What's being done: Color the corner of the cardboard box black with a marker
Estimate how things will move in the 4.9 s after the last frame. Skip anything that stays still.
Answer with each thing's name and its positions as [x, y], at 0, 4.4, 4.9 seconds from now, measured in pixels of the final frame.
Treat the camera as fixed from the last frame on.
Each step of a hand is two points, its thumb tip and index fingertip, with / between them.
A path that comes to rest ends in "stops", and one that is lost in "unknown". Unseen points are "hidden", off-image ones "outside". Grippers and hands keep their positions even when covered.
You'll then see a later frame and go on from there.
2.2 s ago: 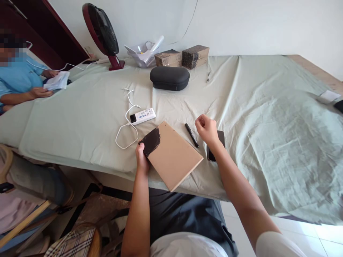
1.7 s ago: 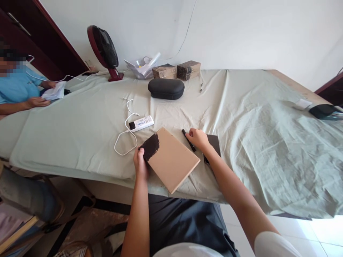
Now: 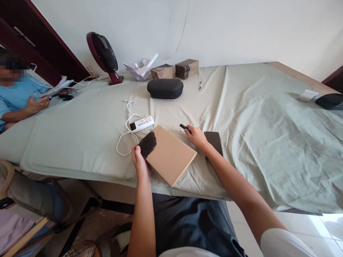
brown cardboard box with black corner: [167, 155] [173, 147] [167, 145]
black marker: [187, 129] [191, 122] [193, 128]
left hand: [139, 146]/[141, 148] [170, 137]/[148, 122] [164, 138]/[142, 123]
right hand: [185, 130]/[185, 132] [169, 125]/[173, 128] [170, 125]/[171, 129]

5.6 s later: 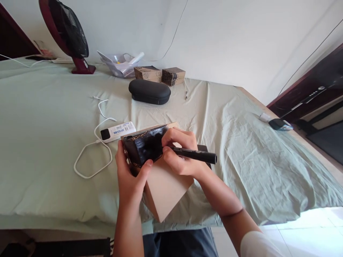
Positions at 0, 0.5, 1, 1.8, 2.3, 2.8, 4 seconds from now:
brown cardboard box with black corner: [160, 171] [161, 172] [160, 174] [160, 171] [159, 172] [157, 172] [140, 209]
black marker: [189, 153] [188, 154] [186, 154] [185, 147] [182, 151] [181, 155] [158, 218]
left hand: [150, 158]/[124, 138] [149, 157]/[128, 138] [147, 157]/[132, 138] [144, 156]/[128, 139] [144, 158]/[125, 140] [143, 159]/[124, 142] [155, 188]/[107, 152]
right hand: [164, 149]/[170, 152] [164, 149]/[169, 152] [163, 149]/[167, 152] [165, 144]/[164, 149] [163, 146]/[164, 151] [162, 148]/[162, 153] [122, 199]/[126, 217]

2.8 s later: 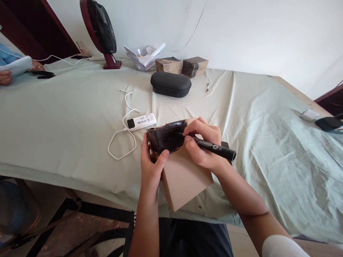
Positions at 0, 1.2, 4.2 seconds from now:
brown cardboard box with black corner: [178, 162] [173, 178] [157, 156]
black marker: [208, 146] [194, 199] [203, 138]
left hand: [166, 148]/[148, 131] [178, 175]/[139, 137] [154, 184]/[110, 138]
right hand: [187, 138]/[188, 142] [158, 177]/[164, 192] [173, 133]/[177, 146]

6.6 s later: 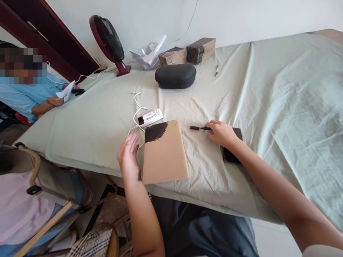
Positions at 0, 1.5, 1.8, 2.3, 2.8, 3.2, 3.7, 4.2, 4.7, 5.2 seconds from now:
brown cardboard box with black corner: [165, 152] [165, 152] [165, 152] [165, 152] [165, 152] [165, 152] [165, 158] [164, 154] [175, 132] [175, 132]
black marker: [203, 128] [207, 121] [211, 121] [220, 128] [205, 141] [202, 133] stops
black smartphone: [233, 146] [233, 146] [233, 146] [233, 146] [233, 146] [233, 146] [234, 145] [219, 121] [154, 131] [145, 136]
left hand: [130, 140]/[132, 136] [195, 109]/[197, 110] [205, 116]/[205, 116] [206, 114]/[208, 112] [177, 125]/[177, 128] [175, 121]/[176, 122] [152, 144]/[151, 136] [155, 141]/[154, 132] [145, 185]/[144, 182] [171, 186]/[163, 179]
right hand: [211, 131]/[205, 128] [209, 127]/[203, 120] [209, 124]/[206, 120] [210, 124]/[221, 133] [193, 148]/[199, 147] [213, 131]/[217, 124] [225, 148]/[250, 133] [223, 120]/[217, 120] [166, 123]/[144, 123] [158, 125]/[136, 133]

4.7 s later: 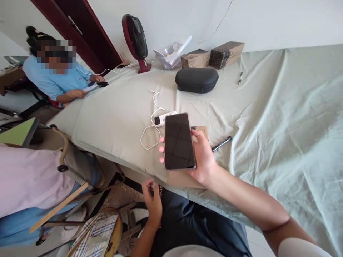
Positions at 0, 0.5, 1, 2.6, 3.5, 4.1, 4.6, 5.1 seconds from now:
brown cardboard box with black corner: [196, 153] [196, 153] [196, 153] [196, 153] [195, 121] [196, 113] [203, 111] [210, 111]
black smartphone: [179, 141] [173, 147] [177, 149] [253, 145] [256, 142] stops
left hand: [154, 184]/[153, 180] [177, 189]/[171, 180] [179, 188]/[172, 181] [157, 178]/[153, 176] [160, 127]/[160, 125] [173, 134]/[169, 135] [164, 120]/[175, 120] [172, 125]/[180, 123]
right hand: [187, 132]/[167, 130] [182, 135]/[161, 140] [178, 146]/[157, 141] [257, 142]/[258, 146] [224, 130]/[224, 106] [219, 124]/[231, 92] [223, 127]/[243, 90] [227, 124]/[246, 89]

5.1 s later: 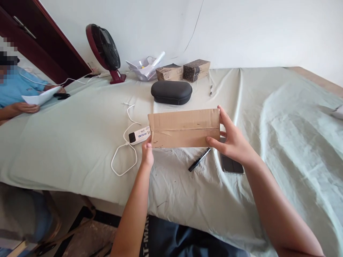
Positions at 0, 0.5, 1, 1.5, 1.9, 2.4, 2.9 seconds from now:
brown cardboard box with black corner: [184, 128] [184, 127] [181, 125] [183, 123] [185, 114] [180, 119] [183, 117]
left hand: [147, 143]/[158, 138] [159, 148]/[161, 140] [164, 149]/[160, 136] [161, 152]/[160, 135] [166, 146]/[161, 133] [163, 144]/[159, 142] [162, 141]/[158, 142]
right hand: [204, 139]/[217, 103] [219, 119]/[210, 111] [204, 137]/[205, 107] [209, 135]/[209, 106] [213, 122]/[212, 106] [208, 131]/[208, 111] [201, 135]/[204, 121]

